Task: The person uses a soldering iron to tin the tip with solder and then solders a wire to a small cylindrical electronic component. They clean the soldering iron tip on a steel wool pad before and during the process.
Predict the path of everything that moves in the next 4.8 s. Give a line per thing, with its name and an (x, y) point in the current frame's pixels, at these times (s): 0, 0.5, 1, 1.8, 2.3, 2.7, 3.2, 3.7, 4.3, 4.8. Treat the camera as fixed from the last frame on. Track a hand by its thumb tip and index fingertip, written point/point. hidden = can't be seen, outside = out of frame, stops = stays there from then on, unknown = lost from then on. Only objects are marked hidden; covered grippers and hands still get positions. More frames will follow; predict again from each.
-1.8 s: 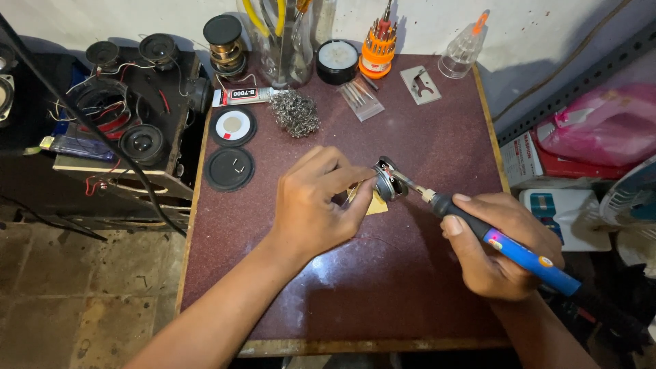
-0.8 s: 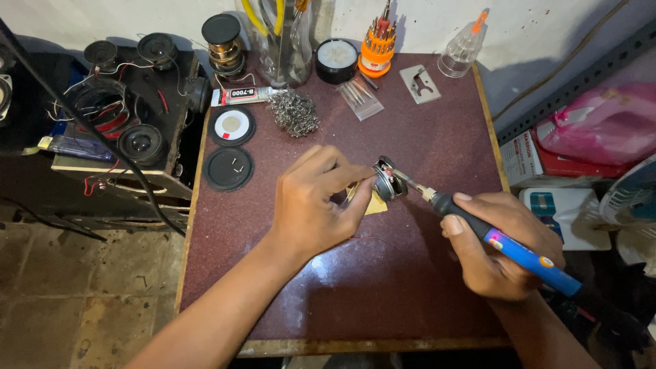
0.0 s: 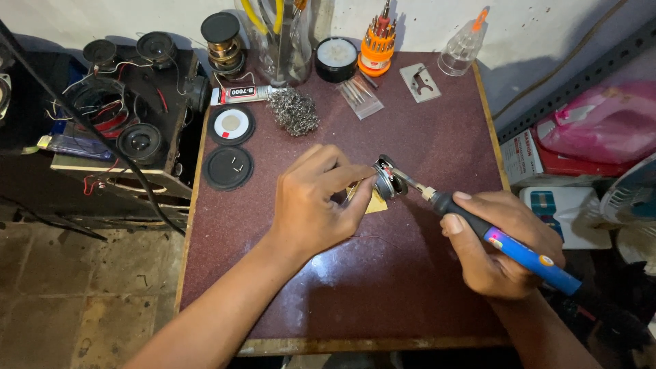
blue soldering iron: (487, 232) (487, 232) (492, 233) (489, 232) (489, 233) (505, 231) (476, 234) (476, 234) (510, 230) (456, 214)
thin solder wire: (376, 170) (377, 170) (376, 169) (378, 169) (378, 170) (374, 160) (372, 154) (370, 150) (372, 168) (373, 169)
left hand: (377, 173)/(374, 174) (376, 173)/(376, 173) (376, 173)/(374, 174) (375, 173)/(375, 173) (377, 174)/(377, 174) (368, 165)/(367, 164) (365, 161)/(363, 159) (359, 157)/(359, 157) (371, 168)/(365, 163) (387, 188)/(380, 191)
right hand: (455, 214)/(468, 200) (454, 214)/(465, 199) (458, 213)/(468, 200) (455, 214)/(467, 199) (454, 214)/(464, 200) (475, 210)/(487, 191) (440, 211)/(452, 197) (439, 210)/(451, 197) (476, 207)/(487, 186) (408, 201)/(419, 180)

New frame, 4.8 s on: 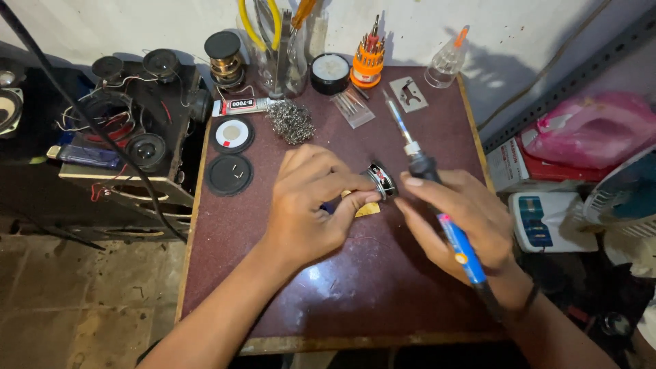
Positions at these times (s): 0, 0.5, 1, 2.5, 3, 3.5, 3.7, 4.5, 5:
blue soldering iron: (441, 210) (422, 209) (463, 198) (461, 246) stops
left hand: (378, 188)/(372, 191) (380, 196)/(376, 193) (361, 177)/(360, 180) (362, 168)/(360, 175) stops
right hand: (398, 200)/(407, 180) (382, 187)/(386, 182) (430, 179)/(431, 158) (436, 238)/(441, 226) (437, 241)/(446, 211) (437, 243)/(443, 214) (437, 243)/(446, 213) (438, 241)/(443, 225) (438, 242)/(445, 216)

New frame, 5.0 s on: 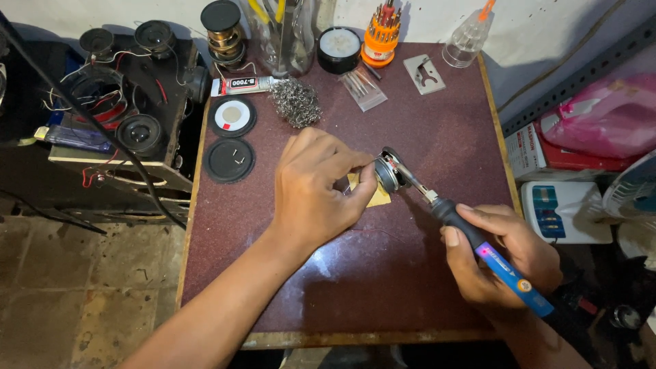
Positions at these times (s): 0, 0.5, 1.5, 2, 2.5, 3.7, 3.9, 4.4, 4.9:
blue soldering iron: (479, 243) (479, 242) (547, 235) (528, 241) (496, 249) (472, 248) stops
right hand: (452, 237)/(461, 210) (451, 235)/(460, 221) (525, 222)/(520, 201) (509, 245)/(500, 205) (466, 233)/(461, 210) (447, 237)/(460, 212) stops

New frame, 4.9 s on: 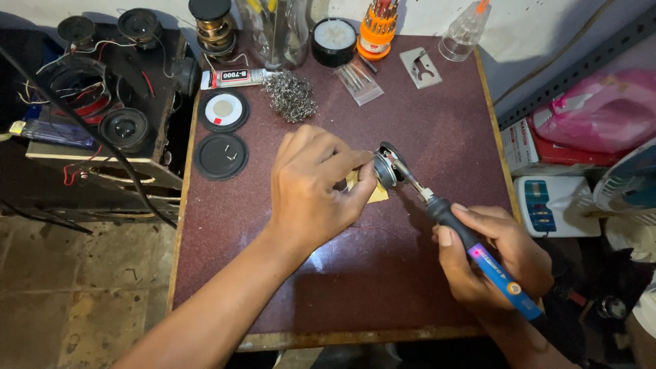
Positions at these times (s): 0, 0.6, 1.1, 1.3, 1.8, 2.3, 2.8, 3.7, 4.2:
right hand: (444, 231)/(459, 208) (446, 233)/(456, 209) (448, 234)/(457, 212) (447, 231)/(453, 220) (447, 236)/(454, 216) (448, 234)/(453, 217) (445, 231)/(459, 210) stops

